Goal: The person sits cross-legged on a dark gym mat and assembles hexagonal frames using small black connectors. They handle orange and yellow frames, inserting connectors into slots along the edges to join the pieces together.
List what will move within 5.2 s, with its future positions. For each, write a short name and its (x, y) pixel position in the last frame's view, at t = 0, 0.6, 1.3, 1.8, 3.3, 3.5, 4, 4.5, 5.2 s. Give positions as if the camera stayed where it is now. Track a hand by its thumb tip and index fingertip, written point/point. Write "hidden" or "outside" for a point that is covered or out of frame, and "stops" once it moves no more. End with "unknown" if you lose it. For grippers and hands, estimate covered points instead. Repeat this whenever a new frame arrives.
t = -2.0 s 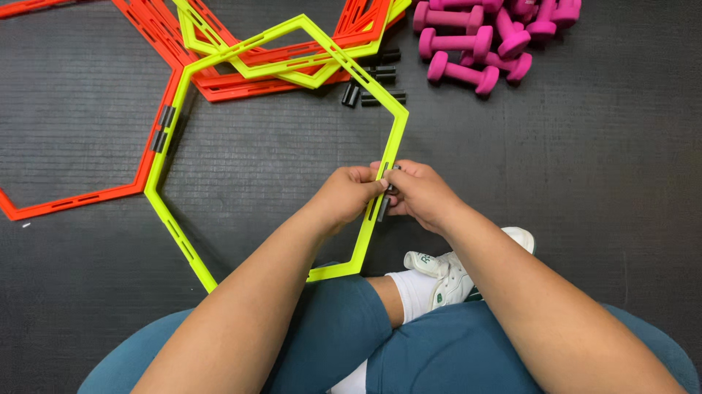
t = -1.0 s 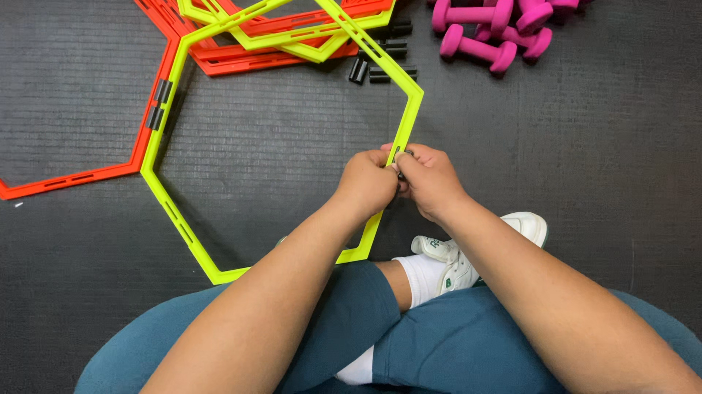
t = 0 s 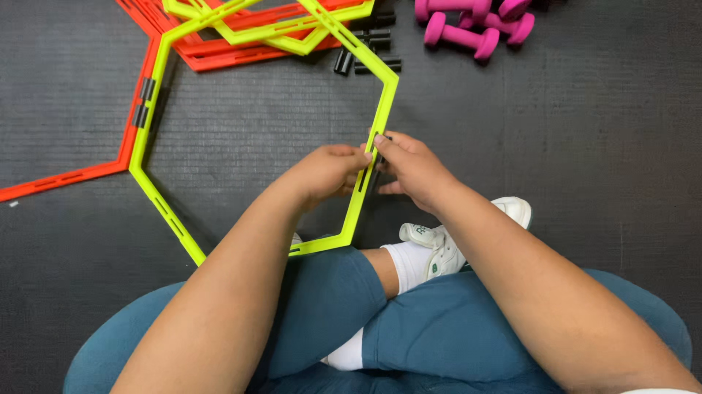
yellow hexagonal frame: (263, 120) (263, 131) (263, 124) (267, 123) (276, 122) stops
small black connector: (380, 162) (378, 168) (388, 160) (391, 155) (396, 151) stops
left hand: (372, 158)/(374, 161) (372, 208)/(354, 189) (370, 203)/(365, 189) (380, 193)/(374, 192) (385, 179)/(386, 190) (382, 179)/(381, 189) (381, 176)/(385, 181) (376, 172)/(381, 184) (385, 179)/(385, 190)
right hand: (374, 135)/(368, 131) (368, 170)/(366, 169) (361, 174)/(367, 194) (368, 162)/(379, 190) (378, 170)/(382, 188) (377, 170)/(381, 188) (370, 163)/(373, 183) (370, 158)/(376, 179) (369, 153)/(382, 184)

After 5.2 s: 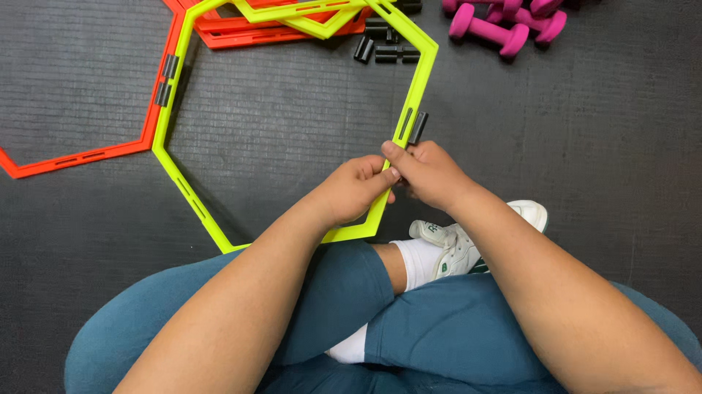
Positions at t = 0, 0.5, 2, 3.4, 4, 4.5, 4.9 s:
yellow hexagonal frame: (295, 105) (289, 107) (422, 116) (279, 117) (282, 112) (278, 106) (267, 103)
orange hexagonal frame: (64, 63) (64, 63) (151, 127) outside (64, 55) stops
small black connector: (414, 141) (409, 133) (592, 65) (409, 118) (413, 147) stops
left hand: (401, 173)/(400, 184) (392, 157)/(389, 172) (556, 195)/(529, 163) (380, 131)/(357, 117) (398, 167)/(396, 163) stops
right hand: (386, 145)/(397, 178) (380, 128)/(383, 160) (567, 73)/(558, 104) (383, 124)/(383, 151) (408, 136)/(417, 163) (402, 124)/(401, 130) (405, 114)/(400, 127)

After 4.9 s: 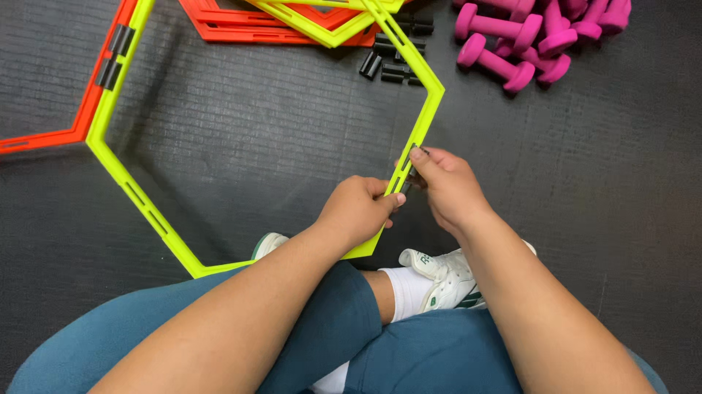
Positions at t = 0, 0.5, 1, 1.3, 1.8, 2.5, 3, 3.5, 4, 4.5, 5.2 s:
yellow hexagonal frame: (265, 114) (282, 119) (278, 115) (277, 119) (284, 117) (282, 121) (269, 118) (280, 121) (282, 121) (282, 128) (269, 129)
orange hexagonal frame: (27, 38) (53, 43) (56, 51) (56, 51) (56, 51) (56, 51) (48, 72) (72, 70) (49, 73) (49, 73) (40, 67)
small black connector: (414, 175) (418, 179) (402, 182) (402, 183) (403, 177) (411, 176) (414, 176) (412, 172) (415, 172) (413, 183) (409, 183)
left hand: (398, 198)/(390, 190) (405, 202)/(399, 197) (402, 173)/(398, 175) (400, 173)/(399, 180) (403, 168)/(403, 171) (403, 202)/(403, 206) (401, 198)/(400, 198) (397, 197)/(399, 203) (391, 183)/(398, 179) (406, 172)/(392, 201) (370, 167)/(385, 201)
right hand: (411, 143)/(404, 155) (401, 155)/(404, 175) (419, 138)/(406, 174) (407, 142)/(400, 177) (416, 131)/(405, 168) (393, 179)/(400, 193) (398, 177)/(395, 184) (403, 174)/(404, 188) (405, 192)/(396, 185) (397, 202)/(387, 197) (380, 212)/(380, 210)

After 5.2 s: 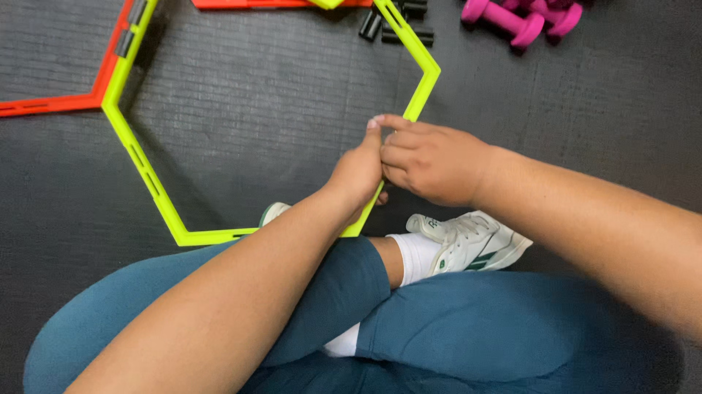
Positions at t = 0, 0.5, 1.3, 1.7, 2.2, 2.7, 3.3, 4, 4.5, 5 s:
yellow hexagonal frame: (271, 88) (284, 79) (301, 78) (301, 75) (294, 80) (299, 76) (304, 66) (302, 62) (248, 25) (263, 9)
orange hexagonal frame: (33, 22) (12, 16) stops
small black connector: (417, 137) (414, 139) (423, 122) (416, 120) (414, 124) (421, 125) (437, 102) (457, 56) outside (421, 11)
left hand: (375, 123)/(392, 161) (406, 125)/(400, 155) (418, 142)/(416, 158) (419, 143)/(416, 149) (424, 156)/(409, 146) (418, 153)/(417, 147) (434, 156)/(426, 155) (443, 144)/(436, 132) (404, 96)/(404, 118) (400, 103)/(407, 118)
right hand: (387, 169)/(388, 168) (421, 156)/(423, 136) (407, 106)/(411, 115) (419, 98)/(414, 110) (409, 103)/(407, 115) (436, 99)/(402, 93) (442, 75)/(425, 76) (464, 71)/(432, 55) outside outside

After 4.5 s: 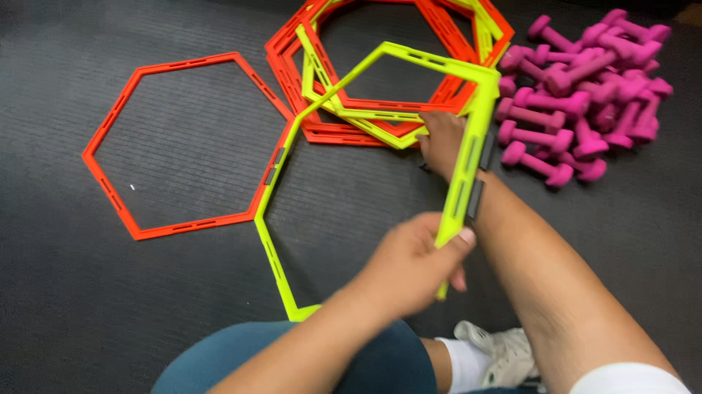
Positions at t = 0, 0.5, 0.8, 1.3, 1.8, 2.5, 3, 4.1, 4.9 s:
yellow hexagonal frame: (375, 181) (377, 166) (375, 179) (370, 203) (375, 200) (374, 200) (383, 199) (392, 197) (395, 199)
orange hexagonal frame: (406, 38) (408, 44) (489, 40) (632, 162) (587, 134) (645, 252) (585, 252) (588, 253) (594, 255)
small black connector: (480, 177) (479, 179) (485, 184) (494, 203) (488, 209) (487, 210) (488, 212) (494, 220) (491, 219)
left hand: (470, 232)/(467, 244) (464, 233)/(468, 242) (472, 237)/(471, 248) (478, 246)/(472, 215) (476, 233)/(478, 227) (480, 227)/(482, 230) (490, 232)/(480, 223) (487, 232)/(480, 231) (502, 238)/(492, 233)
right hand: (415, 133)/(419, 113) (405, 108)/(409, 100) (423, 119)/(432, 110) (546, 211)/(550, 208) (481, 160)/(484, 159) (534, 211)/(527, 208) (484, 223)/(479, 219) (488, 229)/(481, 219) (498, 230)/(494, 221)

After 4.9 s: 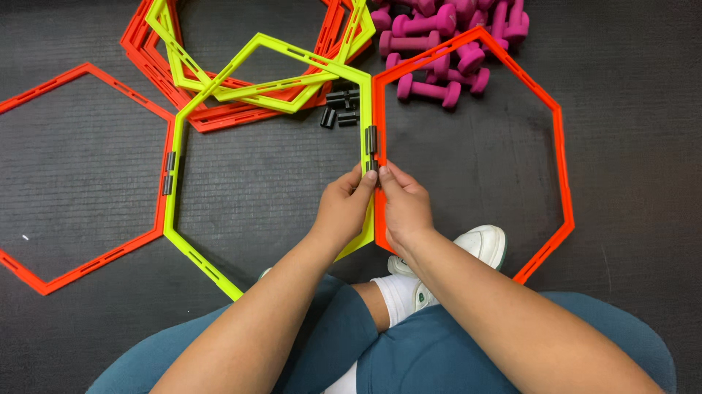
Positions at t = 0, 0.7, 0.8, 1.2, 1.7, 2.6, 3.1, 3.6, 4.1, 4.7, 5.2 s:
orange hexagonal frame: (472, 160) (474, 168) (471, 169) (468, 164) (467, 166) (468, 165) (465, 164) (468, 161) (462, 166) stops
small black connector: (372, 155) (380, 167) (378, 168) (377, 157) (376, 159) (374, 166) (376, 165) (379, 165) (377, 168) (381, 164) (385, 166)
left hand: (379, 170)/(378, 169) (382, 182)/(384, 187) (383, 183)/(384, 188) (378, 173)/(379, 178) (380, 173)/(377, 178) (380, 180)/(381, 187) (380, 179)/(383, 188) (379, 181)/(382, 190) (379, 180)/(381, 191) (378, 180)/(386, 191) (379, 180)/(389, 198)
right hand: (381, 164)/(382, 156) (379, 138)/(380, 139) (375, 142)/(378, 142) (376, 143)/(373, 145) (383, 144)/(375, 153) (371, 143)/(370, 149) (371, 138)/(373, 147) (369, 140)/(370, 149) (373, 108)/(388, 140) (380, 117)/(383, 143) (392, 118)/(383, 140)

